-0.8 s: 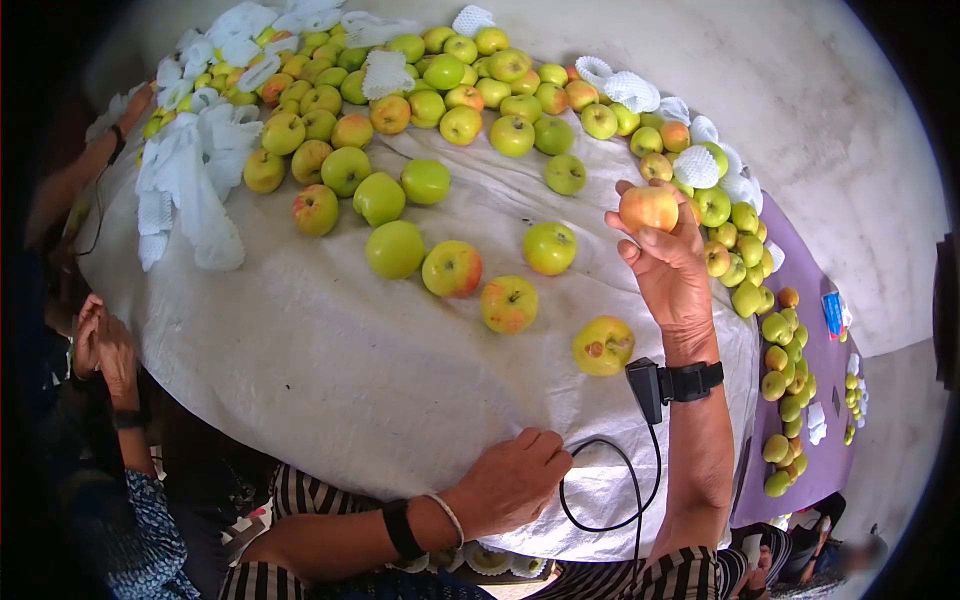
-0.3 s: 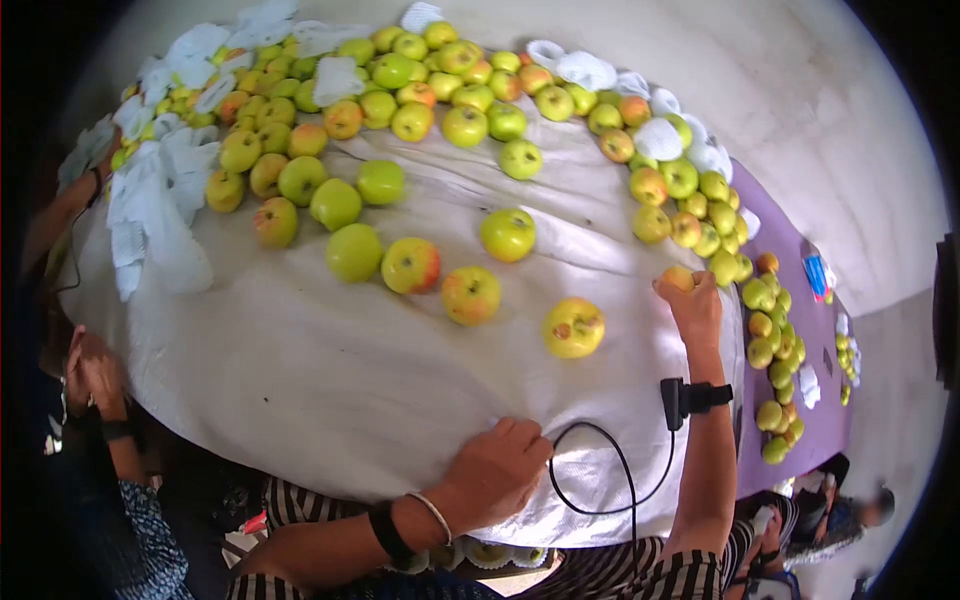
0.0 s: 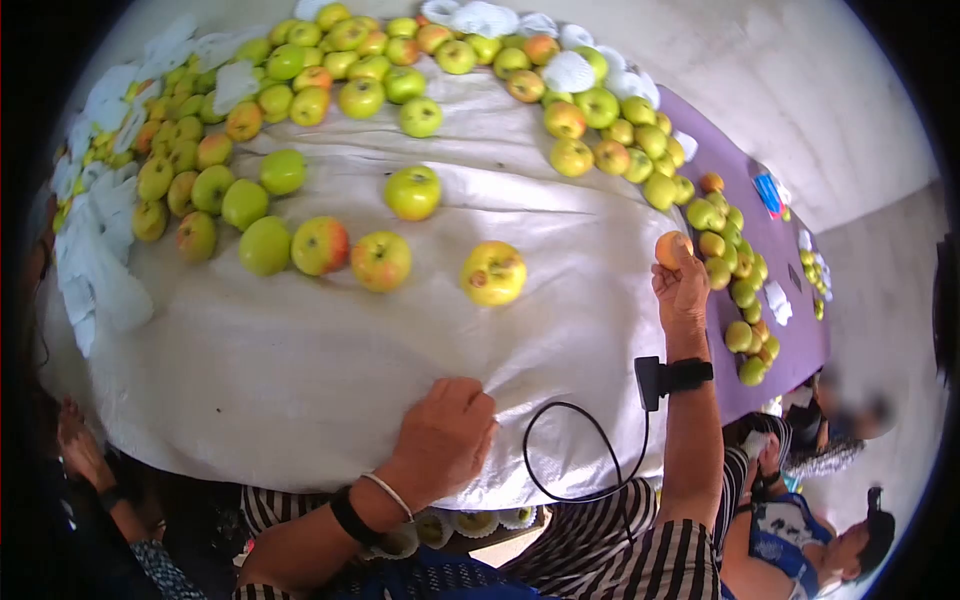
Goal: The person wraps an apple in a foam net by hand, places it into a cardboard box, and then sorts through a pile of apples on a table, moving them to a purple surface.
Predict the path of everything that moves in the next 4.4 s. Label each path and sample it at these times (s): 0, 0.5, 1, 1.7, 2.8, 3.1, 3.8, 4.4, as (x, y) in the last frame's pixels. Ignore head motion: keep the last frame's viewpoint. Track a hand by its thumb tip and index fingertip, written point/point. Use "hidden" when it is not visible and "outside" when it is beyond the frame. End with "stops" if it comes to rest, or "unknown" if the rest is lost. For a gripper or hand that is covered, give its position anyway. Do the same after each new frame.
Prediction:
orange-yellow apple: (674, 249) (745, 340) (747, 384) (744, 392) (730, 360) (729, 366) stops
right hand: (676, 240)/(672, 248) (733, 334)/(749, 339) (752, 379)/(745, 375) (762, 394)/(754, 378) (717, 350)/(742, 359) (715, 357)/(748, 372) (748, 390)/(738, 387) (742, 382)/(736, 380)

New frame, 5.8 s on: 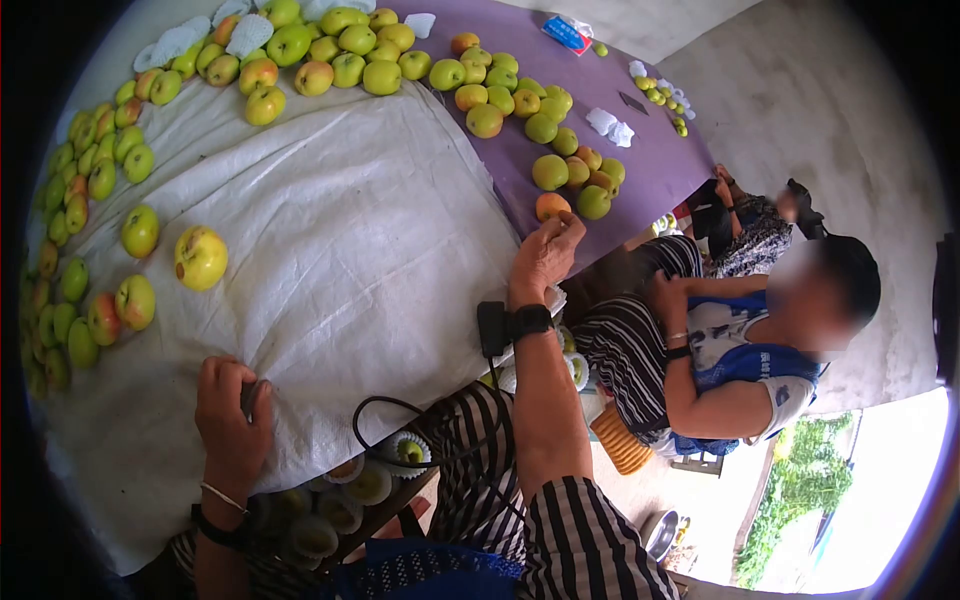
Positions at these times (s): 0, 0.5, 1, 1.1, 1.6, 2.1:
right hand: (565, 220)/(569, 219) (523, 208)/(522, 217) (520, 205)/(523, 227) stops

